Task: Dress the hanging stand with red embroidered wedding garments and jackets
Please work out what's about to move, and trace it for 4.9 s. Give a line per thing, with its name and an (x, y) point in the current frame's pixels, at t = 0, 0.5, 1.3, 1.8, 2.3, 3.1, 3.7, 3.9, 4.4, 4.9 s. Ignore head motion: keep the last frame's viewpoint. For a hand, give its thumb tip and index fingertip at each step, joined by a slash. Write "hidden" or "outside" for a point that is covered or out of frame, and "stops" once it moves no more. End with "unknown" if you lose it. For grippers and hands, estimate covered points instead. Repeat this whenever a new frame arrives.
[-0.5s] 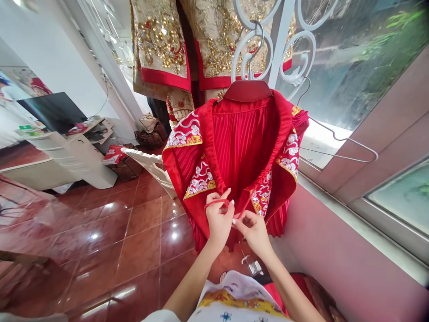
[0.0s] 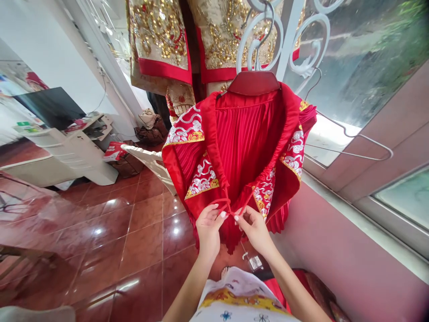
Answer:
red pleated skirt with embroidered panels: (238, 161) (238, 168) (236, 196) (235, 216) (237, 189) (236, 195) (239, 191) (240, 193) stops
left hand: (225, 214)/(218, 209) (180, 262)/(176, 259) (132, 115)/(127, 133) (108, 80)/(133, 123) (219, 146)/(212, 154) (227, 152)/(218, 163) (240, 144)/(237, 143) (240, 143)/(244, 149) (224, 133)/(224, 134) (254, 116)/(250, 117)
right hand: (233, 216)/(236, 220) (236, 219)/(239, 224) (364, 143)/(352, 148) (365, 103)/(337, 134) (255, 147)/(257, 144) (252, 146)/(254, 153) (251, 145)/(253, 156) (255, 144)/(257, 155) (281, 124)/(289, 140) (266, 117)/(257, 116)

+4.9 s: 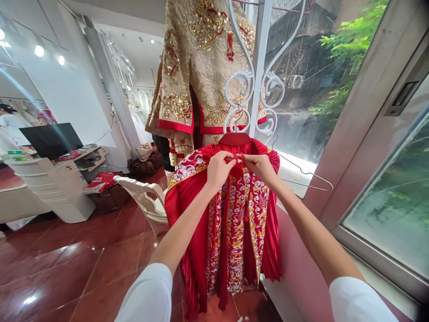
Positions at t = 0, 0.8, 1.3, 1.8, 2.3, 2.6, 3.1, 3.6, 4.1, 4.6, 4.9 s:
red pleated skirt with embroidered panels: (228, 219) (227, 213) (229, 214) (227, 214) (227, 215) (228, 216) (228, 218) (231, 214) (227, 206) stops
left hand: (235, 159)/(233, 159) (230, 168)/(231, 169) (231, 164)/(227, 164) (232, 167)/(227, 167) (227, 163)/(225, 160) (224, 162)/(222, 161) (231, 155)/(231, 156) (226, 192)/(226, 185) (222, 197)/(222, 186) (222, 208)/(219, 209) (216, 212)/(215, 211)
right hand: (243, 160)/(238, 158) (243, 167)/(242, 168) (248, 163)/(247, 163) (250, 166)/(251, 170) (250, 162)/(252, 166) (249, 163)/(263, 170) (259, 148)/(260, 161) (251, 177)/(253, 177) (252, 193)/(254, 190) (222, 224)/(224, 229) (221, 224)/(227, 231)

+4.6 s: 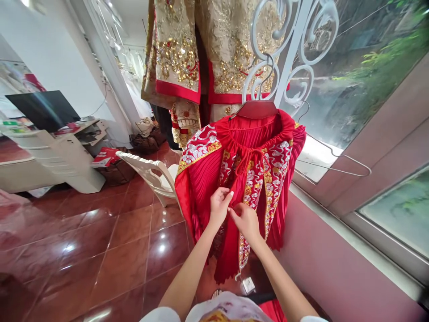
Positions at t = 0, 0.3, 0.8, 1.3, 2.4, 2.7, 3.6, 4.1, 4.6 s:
red pleated skirt with embroidered panels: (238, 186) (237, 188) (238, 186) (235, 188) (244, 191) (249, 198) (247, 200) (246, 192) (239, 205)
left hand: (234, 193)/(230, 193) (227, 196)/(226, 195) (237, 209)/(237, 209) (235, 208)/(237, 211) (224, 119)/(227, 122) (285, 112)/(283, 113) (291, 111)/(277, 117) (291, 111)/(277, 117) (284, 113)/(273, 119)
right hand: (233, 208)/(235, 213) (232, 207)/(238, 215) (237, 201)/(237, 208) (247, 161)/(253, 166) (299, 124)/(294, 119) (296, 118)/(293, 121) (327, 156)/(320, 165) (362, 125)/(361, 135) (307, 126)/(296, 130)

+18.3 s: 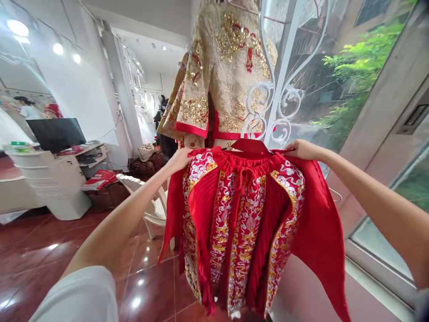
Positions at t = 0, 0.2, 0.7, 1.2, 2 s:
red jacket with gold embroidery: (315, 206) (273, 145) (229, 213) (249, 211) (236, 200)
left hand: (195, 155)/(194, 159) (199, 141)/(193, 140) (234, 181)/(232, 174) (247, 187)/(247, 192) (233, 156)/(233, 143)
right hand: (286, 152)/(287, 153) (294, 144)/(296, 147) (264, 176)/(264, 169) (252, 188)/(267, 204) (285, 156)/(282, 150)

